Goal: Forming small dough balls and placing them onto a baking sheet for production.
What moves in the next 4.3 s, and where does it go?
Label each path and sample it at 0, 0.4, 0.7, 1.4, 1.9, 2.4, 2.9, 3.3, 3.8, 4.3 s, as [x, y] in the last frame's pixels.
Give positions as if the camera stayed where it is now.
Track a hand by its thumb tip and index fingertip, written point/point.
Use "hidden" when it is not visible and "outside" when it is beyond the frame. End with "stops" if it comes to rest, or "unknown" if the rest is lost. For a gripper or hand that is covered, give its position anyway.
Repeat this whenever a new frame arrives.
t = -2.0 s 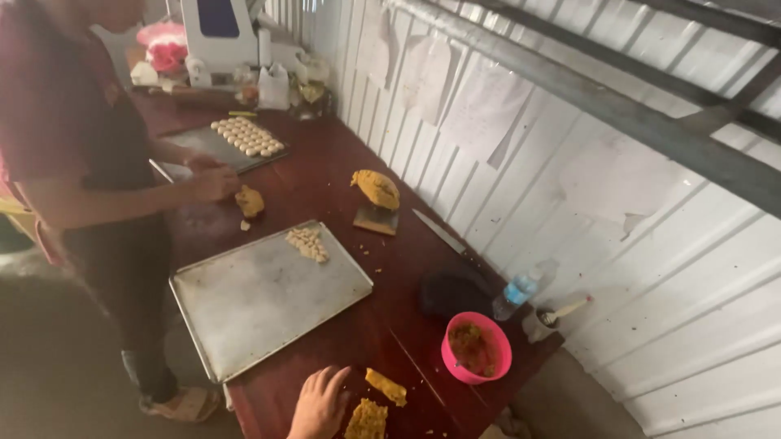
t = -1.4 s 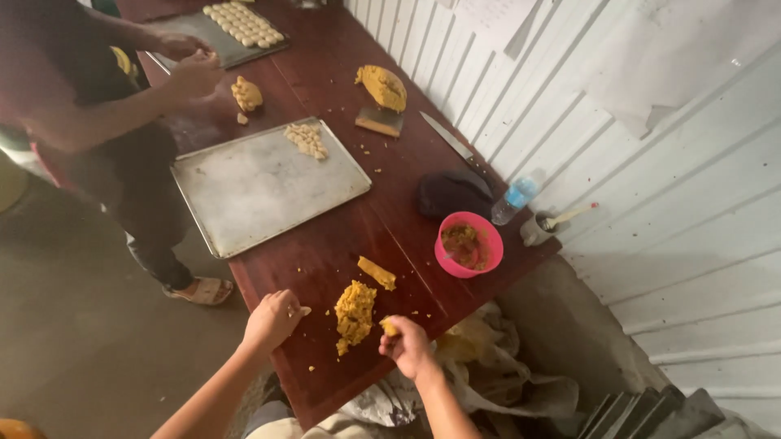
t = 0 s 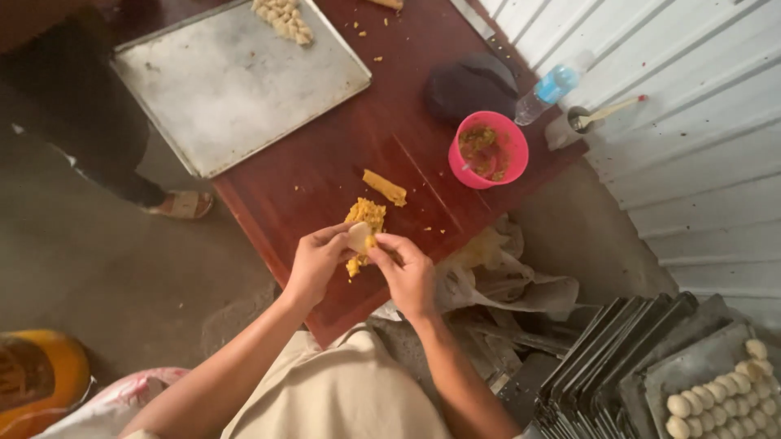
small pale dough piece: [358, 237] [377, 250] [387, 253] [373, 269] [344, 274] [360, 276] [377, 283] [356, 284] [346, 264] hidden
small yellow filling lump: [371, 243] [375, 255] [384, 256] hidden hidden hidden hidden hidden hidden hidden
left hand: [344, 233]/[353, 225] [376, 264]/[377, 244] [381, 260]/[386, 248] [367, 288]/[374, 263] [333, 278]/[338, 266] [354, 283]/[356, 272] [366, 288]/[372, 282] [341, 282]/[345, 258] [332, 264]/[317, 234] [293, 241]/[285, 210]
right hand: [374, 250]/[378, 236] [386, 256]/[383, 245] [396, 260]/[395, 254] [382, 278]/[378, 267] [346, 283]/[340, 272] [370, 268]/[377, 250] [393, 281]/[381, 273] [353, 299]/[360, 274] [345, 273]/[351, 255] [322, 280]/[344, 246]

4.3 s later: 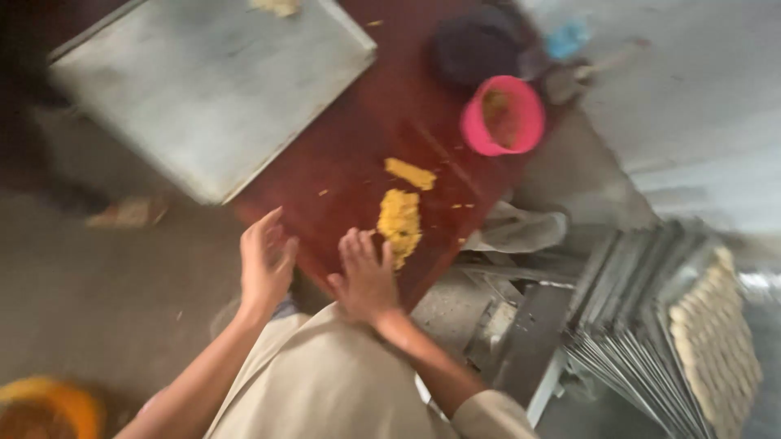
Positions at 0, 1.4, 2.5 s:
left hand: [293, 242]/[277, 212] [342, 271]/[340, 250] [287, 111]/[288, 98]
right hand: [332, 274]/[347, 236] [679, 230]/[697, 235] [401, 207]/[403, 193]

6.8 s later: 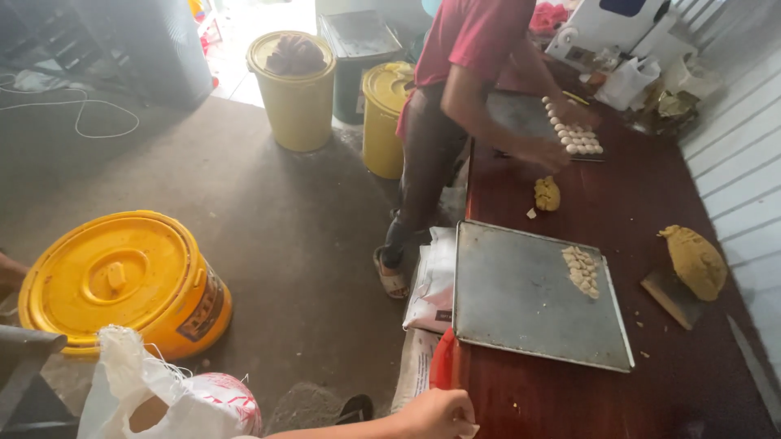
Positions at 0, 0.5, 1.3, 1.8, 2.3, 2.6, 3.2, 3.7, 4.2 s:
small pale dough piece: [469, 430] outside [439, 408] [450, 406] [475, 431] outside outside outside outside
small yellow filling lump: hidden hidden outside [455, 408] [478, 436] outside outside outside hidden
left hand: [472, 431]/[465, 421] outside/[469, 434] [436, 402]/[444, 396] [444, 417]/[455, 393] outside/[483, 429] outside outside outside outside

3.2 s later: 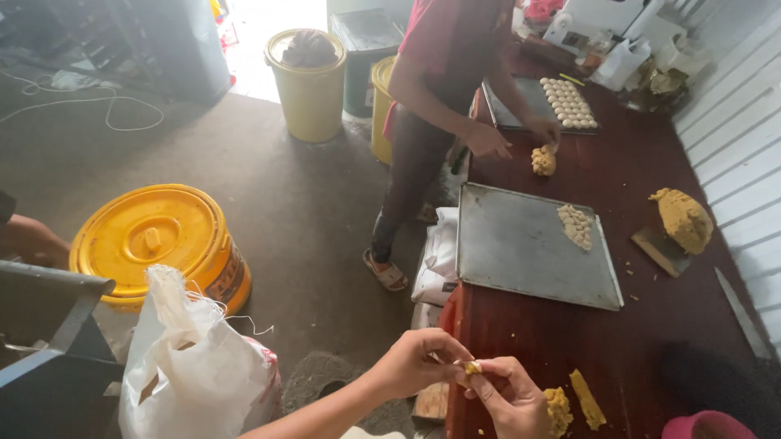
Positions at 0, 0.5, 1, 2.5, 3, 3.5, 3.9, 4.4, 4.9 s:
small pale dough piece: [470, 367] [477, 380] [463, 374] hidden hidden hidden [471, 361] [482, 351] [464, 341]
small yellow filling lump: [472, 368] [479, 383] hidden hidden hidden hidden hidden hidden hidden
left hand: [463, 370]/[464, 362] [473, 370]/[476, 367] [460, 367]/[459, 365] [469, 385]/[472, 375] [458, 389]/[472, 378] [461, 374]/[464, 365] [457, 362]/[464, 352] [464, 336]/[473, 326] [471, 341]/[481, 310]
right hand: [475, 377]/[474, 368] [491, 389]/[494, 381] [469, 380]/[471, 372] [486, 381]/[482, 376] [479, 375]/[491, 334] unknown

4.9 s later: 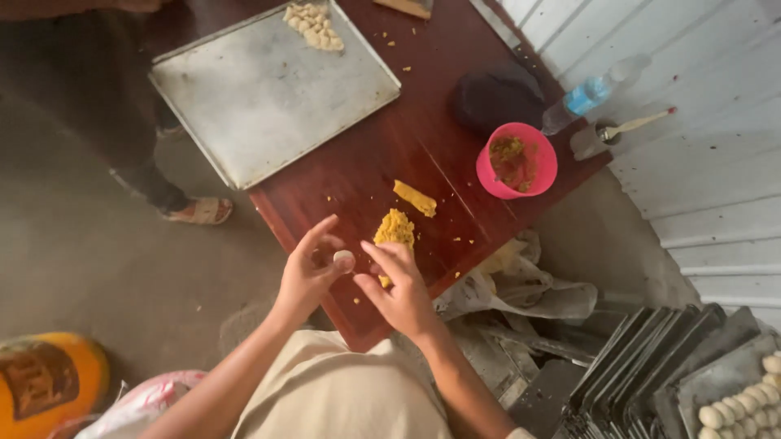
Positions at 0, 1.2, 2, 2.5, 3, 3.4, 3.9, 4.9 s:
yellow filling strip: [415, 198] [415, 198] [415, 198] [415, 198] [415, 198] [412, 191] [405, 183] [414, 191]
small pale dough piece: [343, 260] [383, 297] hidden hidden hidden hidden hidden hidden
left hand: [348, 256]/[335, 219] [371, 300]/[370, 267] unknown
right hand: [358, 278]/[365, 242] [391, 325]/[397, 296] [677, 307]/[682, 308] [729, 323]/[752, 337] [430, 236]/[448, 218] [430, 227]/[443, 221] [419, 212]/[432, 201] [431, 211]/[438, 200]

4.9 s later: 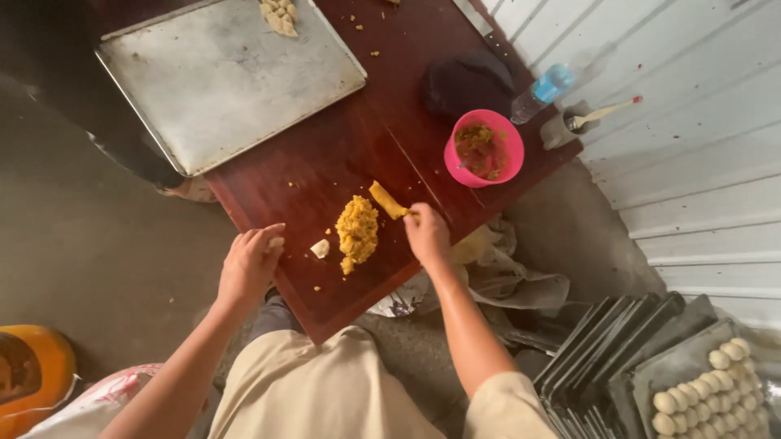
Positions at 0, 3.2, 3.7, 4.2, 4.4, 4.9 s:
yellow filling strip: [388, 200] hidden hidden hidden [382, 225] [382, 225]
small pale dough piece: [275, 244] [307, 313] [275, 335] [253, 329] [251, 313] [293, 303]
small yellow filling lump: hidden hidden hidden [322, 252] [268, 311] [296, 308]
left hand: [280, 248]/[284, 227] [303, 321]/[301, 311] [265, 332]/[262, 323] [249, 334]/[247, 323] [244, 319]/[252, 305] [293, 316]/[293, 294]

